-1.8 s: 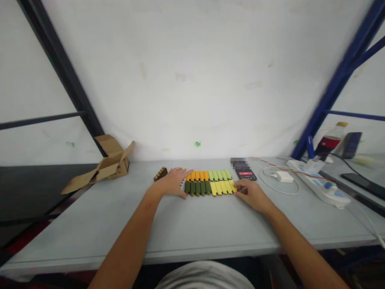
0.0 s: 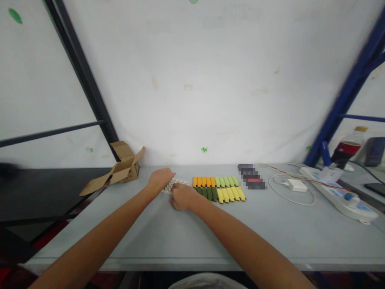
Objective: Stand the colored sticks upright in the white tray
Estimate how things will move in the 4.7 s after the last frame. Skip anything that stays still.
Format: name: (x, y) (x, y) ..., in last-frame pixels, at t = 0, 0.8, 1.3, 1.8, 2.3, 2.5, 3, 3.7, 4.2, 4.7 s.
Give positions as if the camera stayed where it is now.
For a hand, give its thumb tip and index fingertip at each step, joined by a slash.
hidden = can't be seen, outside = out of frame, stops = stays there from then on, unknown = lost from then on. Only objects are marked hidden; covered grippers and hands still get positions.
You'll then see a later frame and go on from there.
white tray with holes: (175, 186) (173, 190) (180, 195) stops
bunch of brown lighter sticks: hidden (166, 169) (214, 228) (206, 220) (203, 222) (203, 224) (202, 224) (211, 225) (209, 226) (210, 222)
right hand: (171, 200)/(173, 194) (178, 200)/(177, 197) (214, 233)/(206, 217) (215, 216)/(203, 208) (204, 234)/(202, 209) (200, 233)/(202, 208) (207, 230)/(201, 212) (217, 235)/(214, 219) (220, 236)/(210, 219) (224, 231)/(218, 225)

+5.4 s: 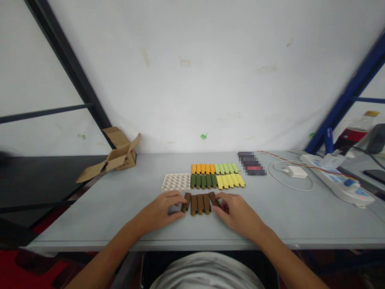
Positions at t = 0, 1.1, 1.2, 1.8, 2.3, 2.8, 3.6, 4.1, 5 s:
white tray with holes: (176, 182) (176, 182) (176, 182) (176, 182) (173, 173) stops
bunch of brown lighter sticks: (200, 204) (219, 201) (219, 202) (200, 199) stops
brown lighter stick: (214, 200) (220, 195) (220, 196) (216, 198) (216, 199) (216, 200) (214, 190) (226, 151) (224, 158)
left hand: (184, 214)/(188, 205) (217, 212)/(220, 206) (216, 211)/(219, 204) (199, 187)/(202, 180) (175, 180)/(177, 165) (161, 161)/(163, 161) (165, 164)/(166, 164) (157, 154)/(160, 160) (158, 155)/(161, 161)
right hand: (216, 208)/(214, 204) (225, 209)/(223, 208) (225, 208)/(222, 207) (221, 211)/(213, 203) (225, 176)/(219, 178) (224, 206)/(212, 204) (215, 192)/(213, 195) (226, 143)/(224, 152) (223, 153)/(225, 160)

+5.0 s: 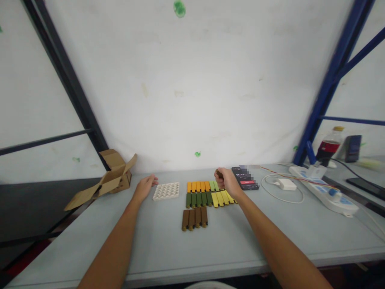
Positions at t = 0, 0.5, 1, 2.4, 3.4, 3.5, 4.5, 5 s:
brown lighter stick: (219, 174) (219, 174) (217, 176) (214, 180) (215, 177) (216, 177) (212, 181) (196, 181)
left hand: (156, 174)/(158, 180) (156, 175)/(159, 180) (156, 175)/(158, 180) (158, 176)/(160, 181) (158, 177)/(161, 181) (158, 177)/(161, 181) (182, 176)/(184, 177) (197, 181)/(198, 181)
right hand: (218, 169)/(220, 177) (216, 170)/(219, 174) (216, 172)/(218, 173) (213, 173)/(215, 174) (216, 172)/(218, 171) (216, 172)/(218, 170) (211, 174)/(212, 173) (204, 179)/(204, 170)

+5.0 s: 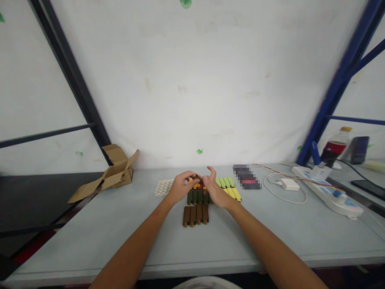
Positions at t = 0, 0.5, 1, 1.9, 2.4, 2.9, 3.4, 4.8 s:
brown lighter stick: (198, 178) (172, 176) (178, 178) (179, 178) stops
brown lighter stick: (205, 214) (205, 214) (205, 214) (205, 214) (209, 216) (206, 194) (216, 170) (216, 174)
left hand: (198, 179)/(199, 178) (177, 176)/(177, 174) (181, 178)/(180, 176) (181, 181)/(181, 180) (180, 182)/(181, 178) (181, 181)/(182, 177) (178, 181)/(178, 171) (161, 176)/(163, 175)
right hand: (205, 176)/(206, 168) (205, 180)/(204, 185) (204, 187)/(203, 191) (210, 201)/(202, 205) (214, 224)/(205, 224) (203, 188)/(201, 195) (217, 166)/(214, 172) (215, 171)/(218, 169)

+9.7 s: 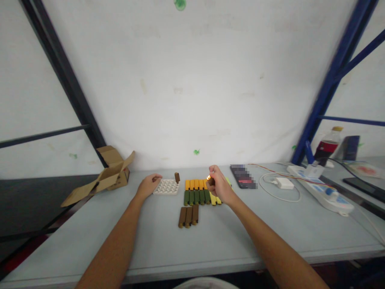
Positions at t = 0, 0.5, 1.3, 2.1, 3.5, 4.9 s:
brown lighter stick: (211, 181) (211, 179) (169, 176) (171, 176) (168, 175) (166, 179)
brown lighter stick: (196, 215) (196, 215) (196, 215) (195, 216) (196, 219) (197, 188)
left hand: (161, 180)/(162, 179) (159, 178)/(160, 176) (177, 175)/(176, 173) (178, 177)/(175, 177) (173, 181)/(170, 174) (172, 184)/(165, 176)
right hand: (210, 175)/(211, 175) (211, 171)/(213, 173) (197, 187)/(195, 185) (202, 213)/(192, 215) (201, 219)/(193, 221) (197, 192)/(196, 191)

